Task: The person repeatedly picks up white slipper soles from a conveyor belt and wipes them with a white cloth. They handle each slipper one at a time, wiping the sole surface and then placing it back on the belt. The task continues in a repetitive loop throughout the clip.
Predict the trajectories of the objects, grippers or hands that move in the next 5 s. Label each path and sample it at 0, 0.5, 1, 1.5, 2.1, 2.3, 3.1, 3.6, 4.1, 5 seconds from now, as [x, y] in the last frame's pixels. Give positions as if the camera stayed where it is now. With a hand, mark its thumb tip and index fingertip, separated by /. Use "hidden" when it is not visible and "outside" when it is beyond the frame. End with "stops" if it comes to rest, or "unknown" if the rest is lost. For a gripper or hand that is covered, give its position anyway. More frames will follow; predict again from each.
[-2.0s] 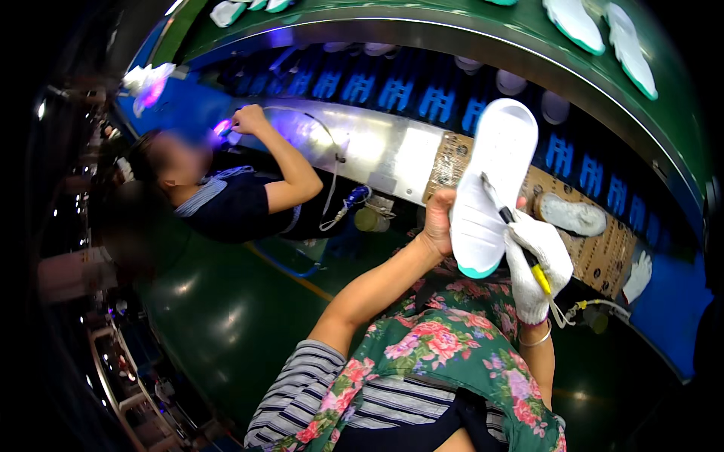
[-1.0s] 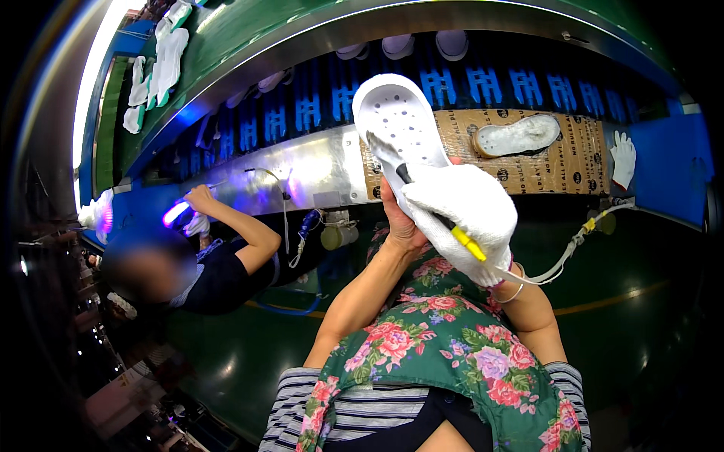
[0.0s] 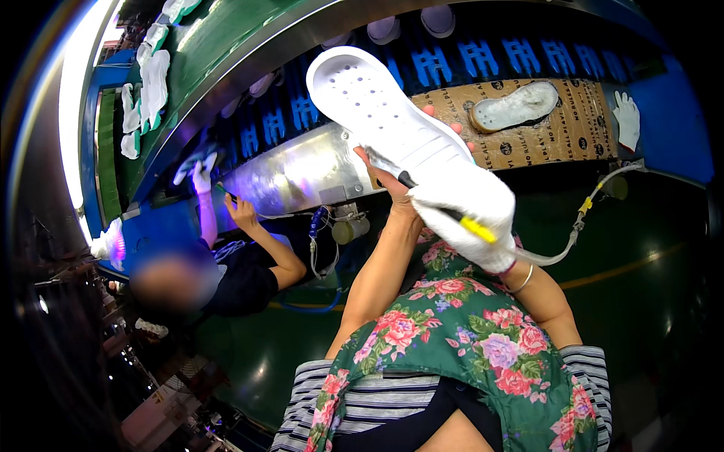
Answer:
white shoe sole with teal toe: [390, 124] [375, 113] [367, 119] [368, 111] [420, 122] [426, 130] [364, 110] [358, 123] [349, 117] [177, 48]
yellow-handled brush with hose: [432, 199] [449, 184] [437, 213] [438, 201] [437, 220] [429, 231] [422, 203] [423, 180] [406, 230] [449, 160]
left hand: [351, 149]/[424, 107] [335, 141]/[408, 96] [322, 149]/[389, 93] [315, 146]/[394, 100] [345, 133]/[425, 110] [364, 123]/[435, 114] [305, 136]/[388, 88] [316, 142]/[372, 99] [302, 143]/[369, 97] [185, 89]/[221, 40]
right hand: [426, 206]/[422, 193] [438, 196]/[438, 184] [433, 214]/[425, 206] [430, 214]/[424, 205] [432, 236]/[424, 227] [431, 238]/[409, 236] [411, 213]/[406, 201] [417, 189]/[413, 177] [411, 243]/[396, 237] [454, 162]/[451, 151]

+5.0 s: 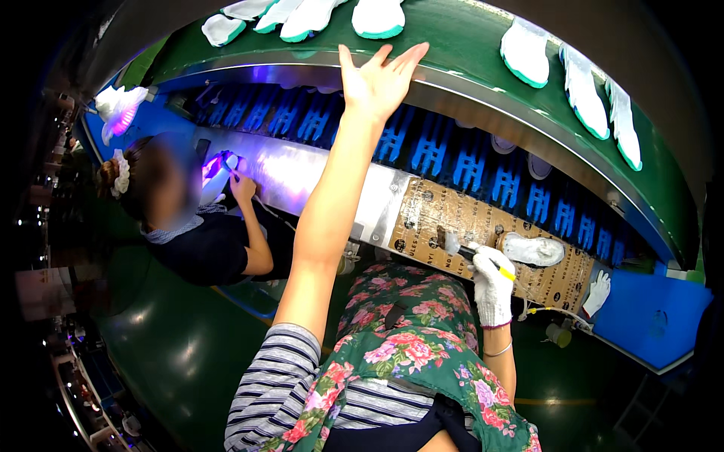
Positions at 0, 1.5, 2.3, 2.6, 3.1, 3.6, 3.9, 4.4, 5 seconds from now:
white shoe sole with teal toe: hidden [323, 224] [434, 248] [451, 255] [439, 255] [417, 236] [412, 218] [401, 204] [413, 190]
yellow-handled brush with hose: [475, 258] [495, 259] [480, 261] [493, 244] [472, 261] [438, 283] [431, 279] [441, 292] [430, 303]
left hand: [339, 49]/[392, 42] [253, 187]/[251, 170] [389, 218]/[463, 230] [409, 228]/[473, 237] [406, 233]/[460, 230] [384, 220]/[440, 219] [373, 204]/[447, 214] [365, 192]/[433, 199] [373, 166]/[448, 186]
right hand: [478, 260]/[480, 252] [499, 263]/[501, 253] [473, 266]/[479, 254] [483, 253]/[487, 241] [464, 270]/[466, 255] [436, 291]/[431, 282] [427, 290]/[424, 273] [431, 293]/[431, 284] [422, 317]/[419, 308]

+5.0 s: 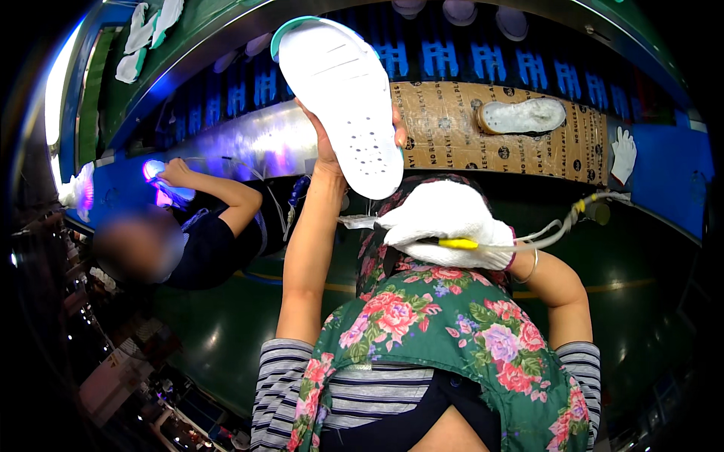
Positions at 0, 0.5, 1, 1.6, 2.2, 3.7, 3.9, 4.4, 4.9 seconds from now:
white shoe sole with teal toe: [345, 107] [396, 102] [419, 127] [421, 122] [395, 134] [417, 92] [418, 88] [412, 81] [413, 82]
yellow-handled brush with hose: [407, 231] [416, 209] [409, 210] [463, 130] [452, 169] [451, 158] [462, 164] [471, 178] [458, 193]
left hand: [290, 106]/[384, 84] [334, 81]/[409, 83] [418, 86]/[420, 108] [394, 121]/[413, 110] [347, 158]/[394, 111] [372, 115]/[456, 87] [365, 110]/[450, 80] [357, 102]/[448, 71] [353, 101]/[441, 70]
right hand: [406, 248]/[394, 242] [413, 224]/[400, 215] [410, 224]/[396, 220] [450, 139]/[447, 124] [445, 181]/[441, 164] [442, 166]/[446, 148] [455, 170]/[460, 160] [457, 186]/[463, 175] [456, 196]/[458, 188]

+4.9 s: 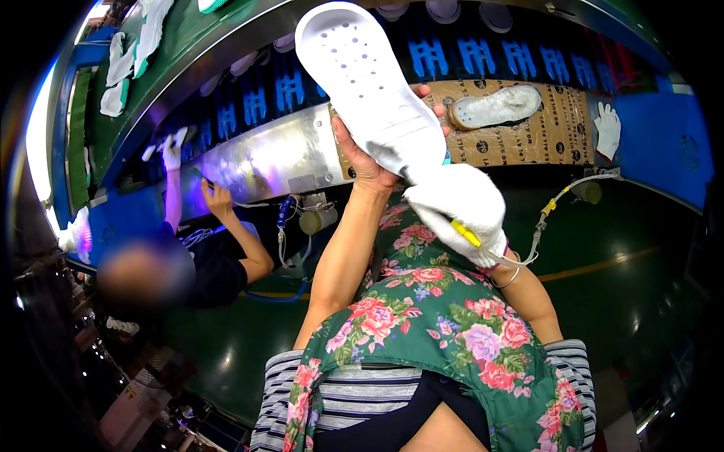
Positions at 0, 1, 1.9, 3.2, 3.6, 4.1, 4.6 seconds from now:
white shoe sole with teal toe: [371, 93] [390, 99] [414, 97] [365, 99] [362, 89] [262, 119] outside
yellow-handled brush with hose: [425, 197] [411, 226] [409, 199] [412, 177] [418, 142] [499, 122] [445, 142]
left hand: [316, 121]/[398, 76] [309, 116]/[401, 86] [331, 102]/[414, 90] [309, 121]/[368, 86] [304, 116]/[358, 74] [208, 189]/[282, 94] [172, 33]/[222, 5]
right hand: [424, 200]/[423, 192] [407, 235]/[396, 229] [403, 219]/[396, 210] [401, 193]/[397, 185] [417, 154]/[413, 144] [511, 132]/[508, 111] [450, 144]/[449, 129]

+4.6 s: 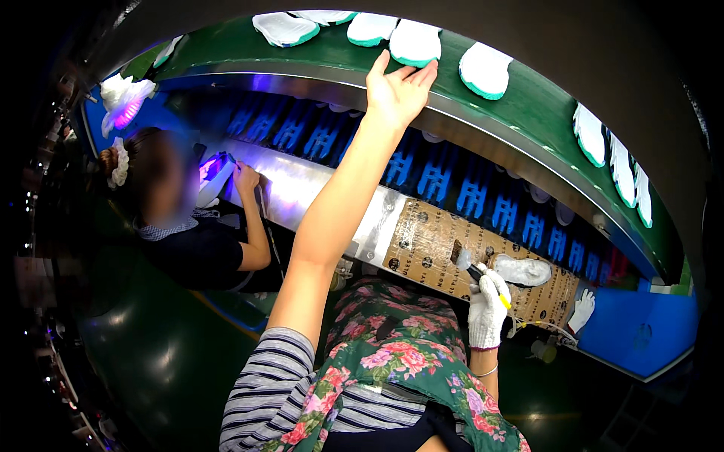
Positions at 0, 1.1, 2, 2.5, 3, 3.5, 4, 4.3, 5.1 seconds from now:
white shoe sole with teal toe: [415, 42] [432, 61] stops
white shoe sole with teal toe: [285, 29] [259, 43] [340, 190] [441, 288] [462, 278] [435, 265] [420, 248] [418, 235] [436, 214]
yellow-handled brush with hose: [482, 278] [467, 278] [504, 274] [490, 281] [489, 275] [456, 295] [457, 288] [449, 295] [431, 310]
left hand: [384, 52]/[416, 66] [277, 25]/[269, 24] [269, 169]/[273, 139] [411, 250]/[453, 277] [432, 247]/[471, 257] [411, 240]/[445, 244] [380, 222]/[435, 223] [381, 214]/[449, 234] [399, 181]/[459, 207]
right hand: [485, 281]/[489, 271] [470, 277]/[472, 269] [508, 279]/[511, 266] [481, 285]/[486, 274] [480, 286]/[486, 265] [454, 300]/[457, 288] [444, 302]/[446, 288] [435, 309]/[434, 296] [425, 320]/[423, 311]

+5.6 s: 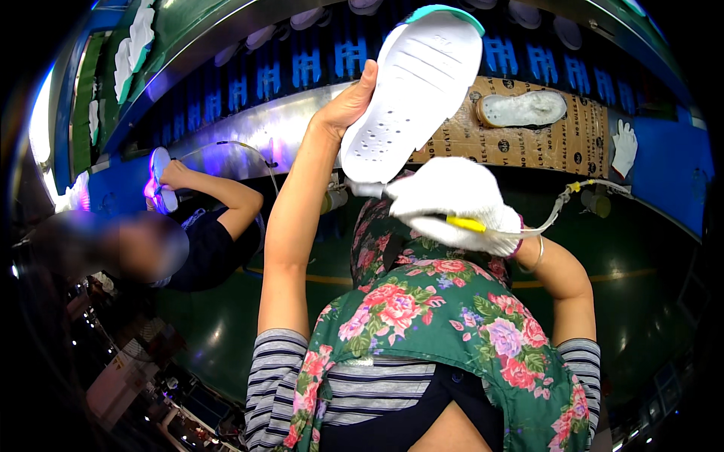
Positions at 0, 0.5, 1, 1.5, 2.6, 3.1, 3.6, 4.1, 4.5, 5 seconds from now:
white shoe sole with teal toe: [409, 96] [427, 123] [410, 112] [400, 123] [408, 86] [410, 74] [406, 75] [395, 73] [398, 65] [439, 75]
yellow-handled brush with hose: [416, 207] [415, 198] [467, 115] [450, 160] [458, 143] [458, 150] [448, 175] [473, 169] [461, 172] [453, 196]
left hand: [365, 63]/[418, 70] [440, 83]/[434, 95] [389, 97]/[415, 88] [339, 130]/[388, 102] [355, 116]/[432, 79] [363, 95]/[451, 71] [354, 92]/[446, 66] [334, 94]/[422, 58] [336, 85]/[432, 64] [357, 67]/[449, 65]
right hand: [411, 221]/[401, 215] [417, 210]/[401, 205] [457, 124]/[454, 105] [441, 173]/[437, 157] [451, 151]/[453, 132] [441, 161]/[442, 141] [444, 180]/[447, 169] [456, 185]/[458, 172] [449, 185]/[450, 175] [444, 209]/[441, 200]

